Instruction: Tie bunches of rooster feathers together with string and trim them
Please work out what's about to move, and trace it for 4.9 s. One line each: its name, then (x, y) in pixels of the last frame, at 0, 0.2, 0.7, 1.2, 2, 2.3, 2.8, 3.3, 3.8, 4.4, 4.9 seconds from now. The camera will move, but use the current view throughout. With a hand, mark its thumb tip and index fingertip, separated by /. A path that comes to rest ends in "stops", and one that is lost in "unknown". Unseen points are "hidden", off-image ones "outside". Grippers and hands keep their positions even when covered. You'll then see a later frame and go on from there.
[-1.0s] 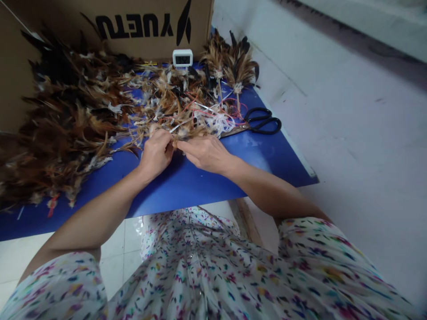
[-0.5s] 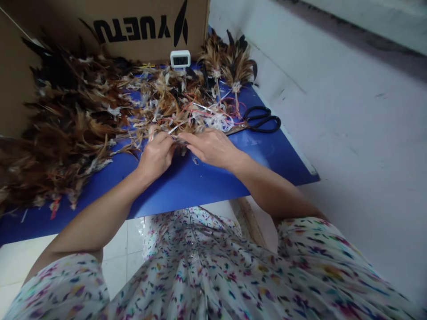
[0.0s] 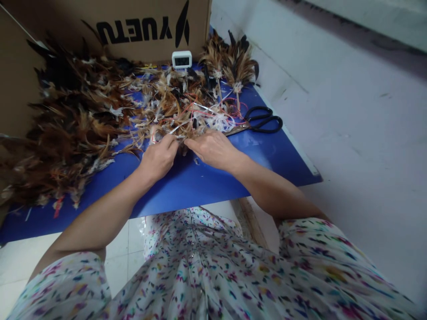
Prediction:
small bunch of brown feathers with red string: (183, 145) (184, 145) (197, 150) (201, 161) (186, 132) (185, 133) (182, 143) (185, 146) (197, 154) (189, 129) (180, 119)
left hand: (175, 147)/(176, 150) (177, 148)/(178, 154) (185, 152)/(185, 155) (186, 158)/(190, 161) (178, 137)/(173, 147) (175, 140)/(174, 145) (179, 147)/(180, 150) (179, 149)/(180, 154) (186, 151)/(188, 156) (181, 141)/(177, 147) (178, 138)/(173, 142)
right hand: (193, 145)/(189, 147) (193, 145)/(190, 148) (190, 138)/(191, 141) (193, 144)/(189, 141) (187, 147)/(183, 148) (185, 149)/(183, 151) (185, 147)/(183, 148) (188, 144)/(189, 146) (188, 143)/(188, 145) (187, 149)/(187, 149) (183, 159)/(195, 154)

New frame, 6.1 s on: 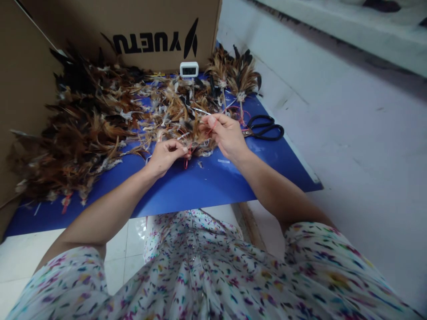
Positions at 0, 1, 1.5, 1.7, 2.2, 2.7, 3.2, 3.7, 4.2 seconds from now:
small bunch of brown feathers with red string: (197, 134) (174, 117) (172, 112) (169, 109) (163, 103) (161, 105) (165, 104) (169, 108) (170, 107)
large black-handled scissors: (256, 131) (256, 131) (256, 131) (254, 129) (260, 135) (267, 159) (276, 186) (273, 210) (214, 204)
left hand: (192, 149)/(184, 154) (174, 132)/(168, 137) (168, 130)/(159, 137) (167, 128)/(158, 137) (164, 124)/(153, 135) (162, 123)/(153, 133) (163, 124)/(155, 135) (168, 128)/(159, 136) (169, 128)/(160, 136)
right hand: (208, 115)/(201, 121) (203, 148)/(196, 153) (226, 125)/(217, 121) (253, 119)/(242, 115) (275, 137)/(266, 127) unknown

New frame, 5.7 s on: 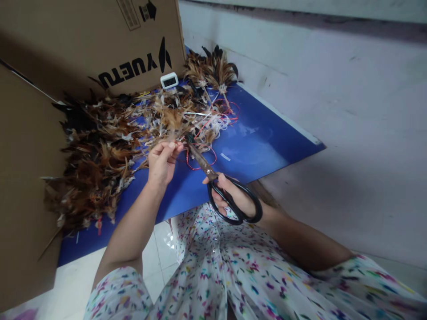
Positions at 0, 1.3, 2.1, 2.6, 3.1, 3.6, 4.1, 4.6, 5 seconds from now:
small bunch of brown feathers with red string: (173, 124) (173, 125) (187, 132) (188, 133) (188, 133) (188, 134) (187, 139) (188, 140) (189, 147)
large black-handled scissors: (218, 181) (260, 141) stops
left hand: (179, 143)/(172, 152) (185, 145)/(180, 150) (189, 148)/(186, 153) (189, 148)/(186, 154) (187, 149)/(185, 153) (186, 148)/(184, 154) (188, 149)/(186, 154) (190, 150)/(187, 155) (185, 145)/(187, 152)
right hand: (218, 175)/(207, 183) (183, 144)/(173, 148) (188, 147)/(182, 151) (192, 147)/(184, 152) (190, 150)/(186, 153) (189, 152)/(184, 153) (192, 149)/(186, 155) (190, 149)/(183, 153) (190, 147)/(185, 151)

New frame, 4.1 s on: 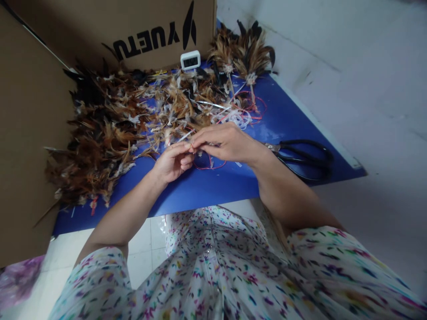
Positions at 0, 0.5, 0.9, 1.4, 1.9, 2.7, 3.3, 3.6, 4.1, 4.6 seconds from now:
small bunch of brown feathers with red string: (196, 133) (196, 135) (196, 142) (196, 148) (200, 155) (201, 154) (198, 147) (198, 147) (196, 148) (198, 151)
left hand: (195, 145)/(191, 151) (197, 146)/(193, 152) (193, 140)/(194, 148) (193, 142)/(190, 139) (202, 157)/(195, 149) (199, 150)/(195, 150) (195, 144)/(189, 144) stops
right hand: (199, 146)/(191, 152) (197, 146)/(188, 149) (198, 143)/(192, 147) (191, 148)/(194, 145) (192, 157)/(197, 153) (194, 153)/(200, 145) (193, 152)/(192, 148) (195, 150)/(193, 148) (195, 153)/(191, 152) (189, 148)/(196, 144)

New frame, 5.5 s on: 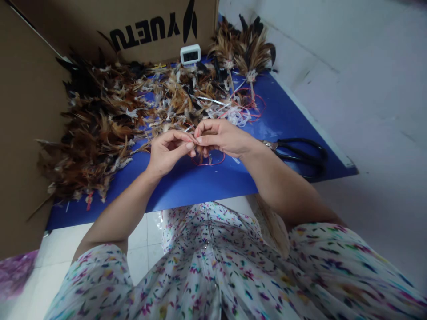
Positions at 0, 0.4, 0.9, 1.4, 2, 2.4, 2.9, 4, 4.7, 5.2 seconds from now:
small bunch of brown feathers with red string: (202, 148) (200, 148) (201, 148) (202, 149) (205, 156) (205, 159) (205, 160) (205, 157) (201, 154) (203, 153)
left hand: (197, 146)/(190, 144) (194, 141)/(187, 141) (195, 143)/(188, 142) (196, 143)/(189, 142) (198, 150)/(192, 146) (199, 154)/(193, 145) (202, 157)/(191, 142) (198, 150)/(190, 147) (199, 143)/(187, 142) (198, 142)/(186, 141)
right hand: (192, 144)/(198, 139) (190, 140)/(196, 138) (193, 141)/(196, 141) (194, 141)/(195, 140) (193, 150)/(196, 146) (191, 156)/(195, 151) (194, 159)/(197, 153) (190, 152)/(197, 150) (188, 145)/(195, 143) (192, 148)/(195, 144)

